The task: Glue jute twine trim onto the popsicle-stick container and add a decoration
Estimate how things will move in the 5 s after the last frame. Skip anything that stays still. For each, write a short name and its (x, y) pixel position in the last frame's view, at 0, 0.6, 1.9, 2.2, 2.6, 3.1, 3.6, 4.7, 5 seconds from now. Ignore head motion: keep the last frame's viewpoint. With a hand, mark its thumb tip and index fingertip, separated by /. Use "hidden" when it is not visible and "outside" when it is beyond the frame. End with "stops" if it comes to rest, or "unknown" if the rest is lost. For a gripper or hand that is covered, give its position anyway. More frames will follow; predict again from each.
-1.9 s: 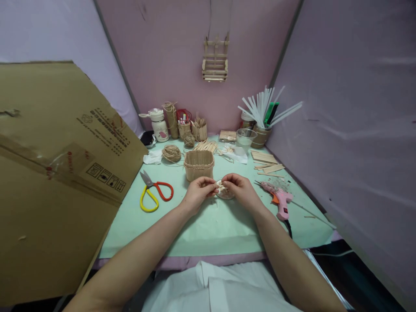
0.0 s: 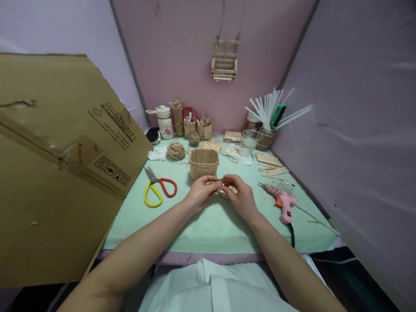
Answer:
right hand: (222, 186)/(223, 180) (234, 181)/(230, 178) (223, 183)/(219, 186) (223, 180)/(221, 183) (222, 179)/(223, 182) (220, 180)/(222, 183) (220, 179)/(220, 183) (229, 184)/(225, 183) (223, 181)/(223, 187)

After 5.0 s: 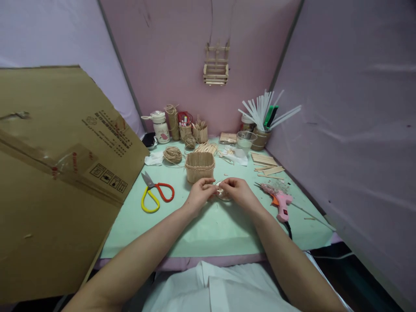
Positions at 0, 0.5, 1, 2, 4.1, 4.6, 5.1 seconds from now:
pink hot glue gun: (280, 198) (280, 198) (280, 198) (270, 192) (248, 200) stops
right hand: (219, 184)/(220, 189) (219, 187)/(221, 192) (235, 200)/(230, 202) (265, 197)/(263, 201) (240, 206)/(239, 212) (240, 205)/(238, 211) (243, 207)/(240, 212)

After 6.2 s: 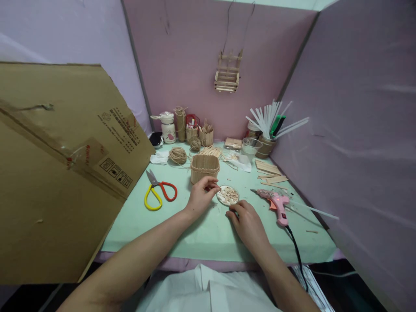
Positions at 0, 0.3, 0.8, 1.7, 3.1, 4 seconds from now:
right hand: (230, 210)/(227, 211) (232, 212)/(229, 215) (225, 192)/(224, 195) stops

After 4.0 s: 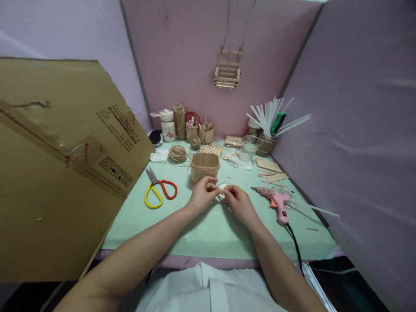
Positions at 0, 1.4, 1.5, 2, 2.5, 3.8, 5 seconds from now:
left hand: (222, 190)/(217, 182) (226, 192)/(223, 194) (225, 192)/(222, 193) (221, 191)/(222, 195) (222, 193)/(223, 196) (227, 191)/(223, 192) (225, 187)/(221, 187)

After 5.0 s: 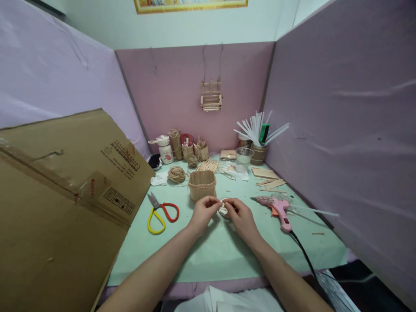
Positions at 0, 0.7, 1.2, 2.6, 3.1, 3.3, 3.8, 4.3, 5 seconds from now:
small wooden decoration piece: (222, 203) (221, 205) (221, 206) (221, 205) (219, 206) (219, 207) (219, 203) (221, 207) (195, 204)
left hand: (224, 202)/(221, 203) (222, 204)/(221, 206) (222, 206)/(221, 207) (223, 205)/(217, 198) (221, 204)/(214, 201) (221, 205)/(214, 202) (221, 203)/(218, 203) (223, 205)/(219, 209) (194, 203)/(193, 205)
right hand: (226, 203)/(222, 204) (223, 207)/(224, 212) (223, 208)/(224, 213) (225, 207)/(225, 212) (224, 207)/(221, 206) (223, 206)/(221, 209) (226, 206)/(224, 210) (227, 208)/(224, 207) (279, 215)/(284, 219)

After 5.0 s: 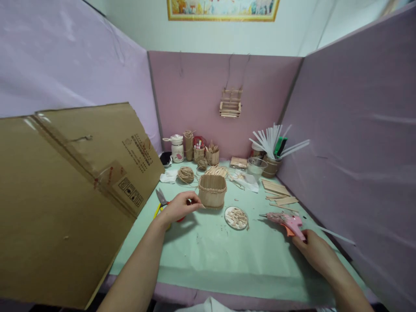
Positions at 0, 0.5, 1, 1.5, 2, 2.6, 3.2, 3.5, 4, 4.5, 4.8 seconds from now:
pink hot glue gun: (289, 222) (251, 224) (262, 235) (263, 236) (263, 236) (262, 237) (271, 229) (286, 228) (286, 230) (292, 234) (292, 234)
small wooden decoration piece: (203, 206) (206, 204) (219, 223) (220, 223) (221, 225) (222, 226) (219, 221) (209, 205) (208, 201) (210, 201) (209, 193)
left hand: (203, 205)/(201, 207) (204, 204)/(206, 206) (211, 226)/(218, 226) (214, 226)/(221, 224) (215, 228)/(222, 227) (216, 229)/(223, 229) (213, 222)/(217, 221) (207, 205)/(207, 206) (206, 200)/(205, 202) (208, 199)/(207, 200) (206, 193)/(205, 195)
right hand: (290, 234)/(295, 239) (250, 230)/(254, 247) (254, 243)/(249, 246) (256, 244)/(256, 261) (256, 244)/(252, 253) (255, 246)/(252, 255) (264, 235)/(268, 247) (280, 228)/(289, 248) (266, 225)/(275, 213) (214, 204)/(217, 183) (213, 199)/(218, 186)

